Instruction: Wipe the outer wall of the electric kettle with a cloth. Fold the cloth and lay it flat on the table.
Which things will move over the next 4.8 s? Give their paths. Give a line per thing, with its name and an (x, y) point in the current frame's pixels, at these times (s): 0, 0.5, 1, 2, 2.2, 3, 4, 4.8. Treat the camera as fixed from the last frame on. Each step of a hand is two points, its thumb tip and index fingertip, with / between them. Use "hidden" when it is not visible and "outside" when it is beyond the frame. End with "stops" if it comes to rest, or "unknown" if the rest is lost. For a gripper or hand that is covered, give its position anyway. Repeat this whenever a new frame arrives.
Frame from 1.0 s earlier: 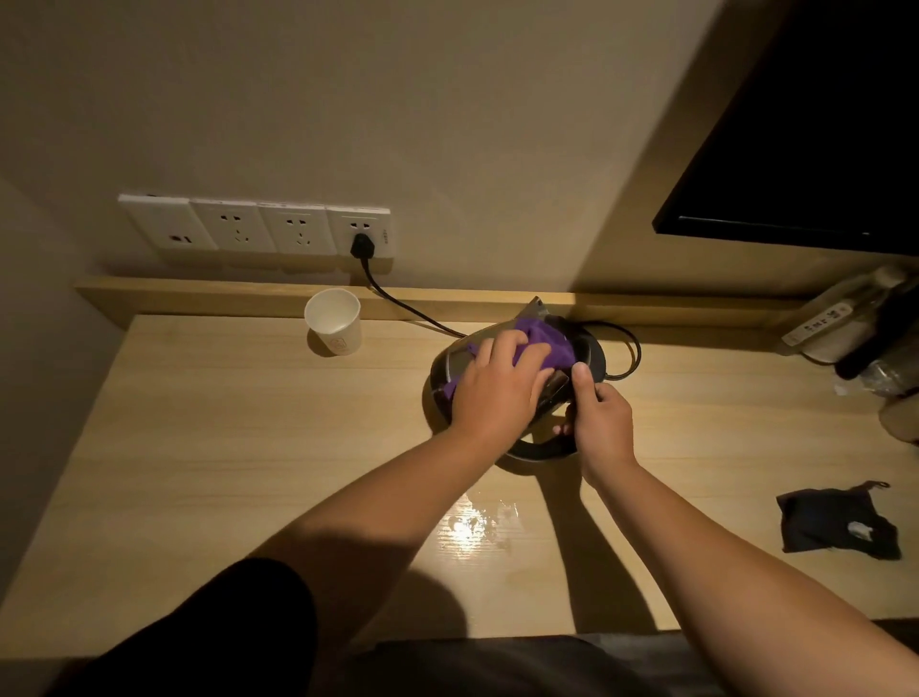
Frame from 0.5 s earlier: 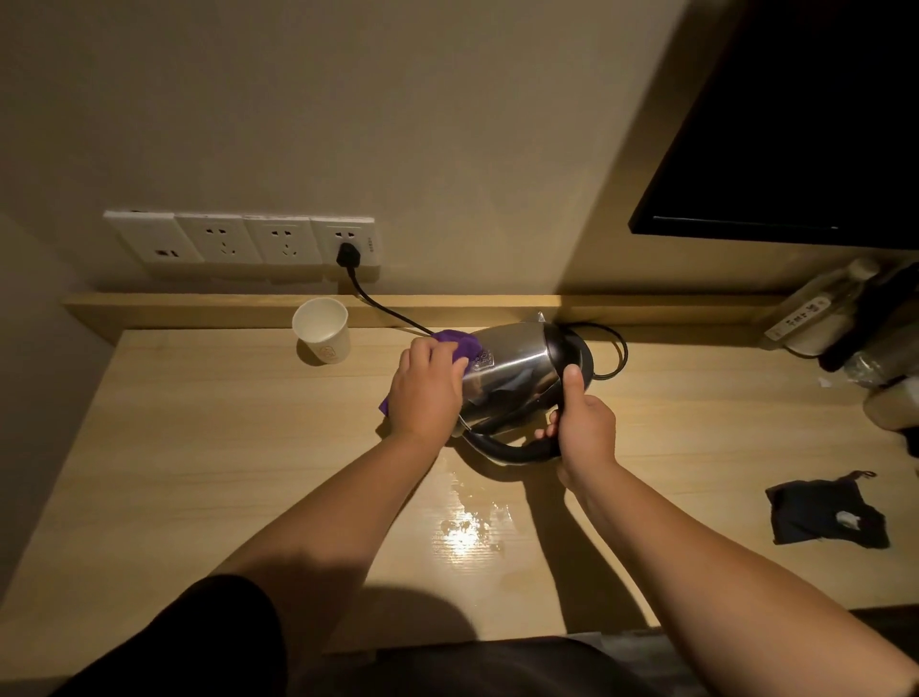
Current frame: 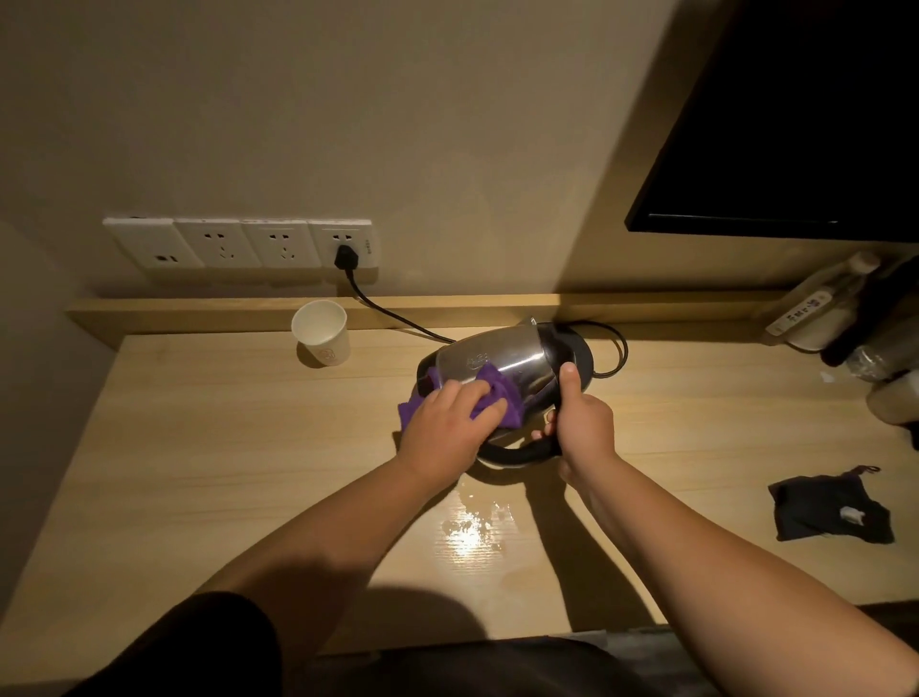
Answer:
stainless steel electric kettle: (503, 377) (499, 366) (493, 373) (503, 377) (505, 372) (510, 364) (509, 395) (496, 405)
purple cloth: (477, 391) (507, 368) (464, 401) (436, 359) (439, 361) (472, 430) (389, 517) (237, 595)
left hand: (475, 450)/(492, 406) (510, 414)/(521, 377) (452, 454)/(480, 413) (442, 324)/(446, 332) (433, 331)/(435, 331) (473, 445)/(472, 430) (400, 460)/(422, 480) (201, 596)/(224, 579)
right hand: (571, 367)/(545, 400) (564, 351)/(547, 389) (559, 352)/(539, 390) (575, 358)/(554, 390) (574, 355)/(554, 385) (576, 340)/(560, 371) (539, 366)/(549, 325) (272, 580)/(268, 565)

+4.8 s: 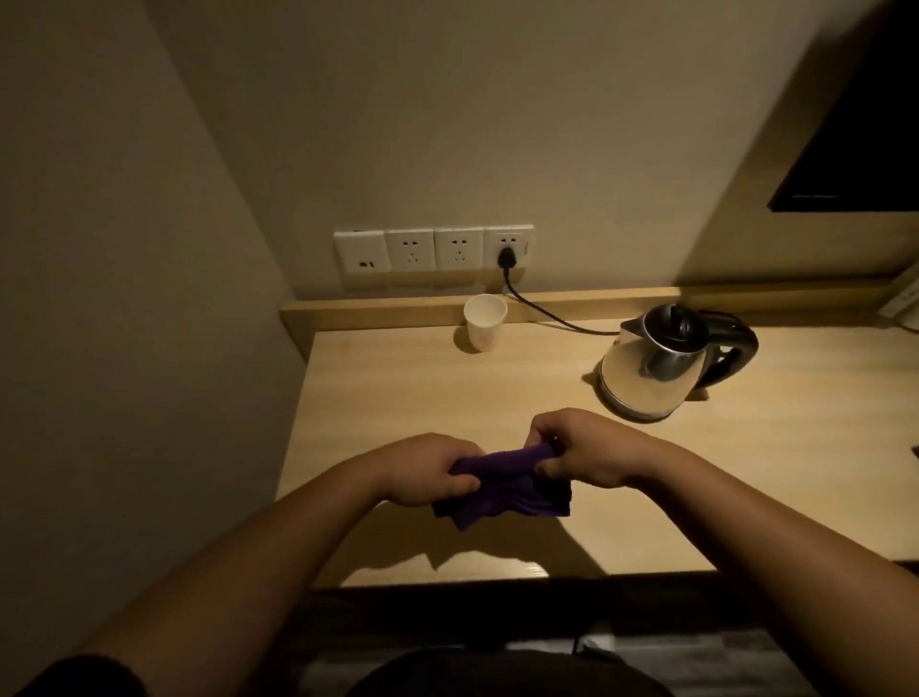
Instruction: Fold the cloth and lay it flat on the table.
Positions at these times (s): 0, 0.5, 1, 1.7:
purple cloth: (507, 483) (526, 439) (511, 496) (515, 500)
left hand: (480, 483)/(486, 477) (481, 450)/(493, 441) (477, 561)/(473, 516) (487, 522)/(471, 527)
right hand: (537, 469)/(532, 458) (558, 446)/(553, 434) (550, 552)/(548, 508) (553, 509)/(567, 517)

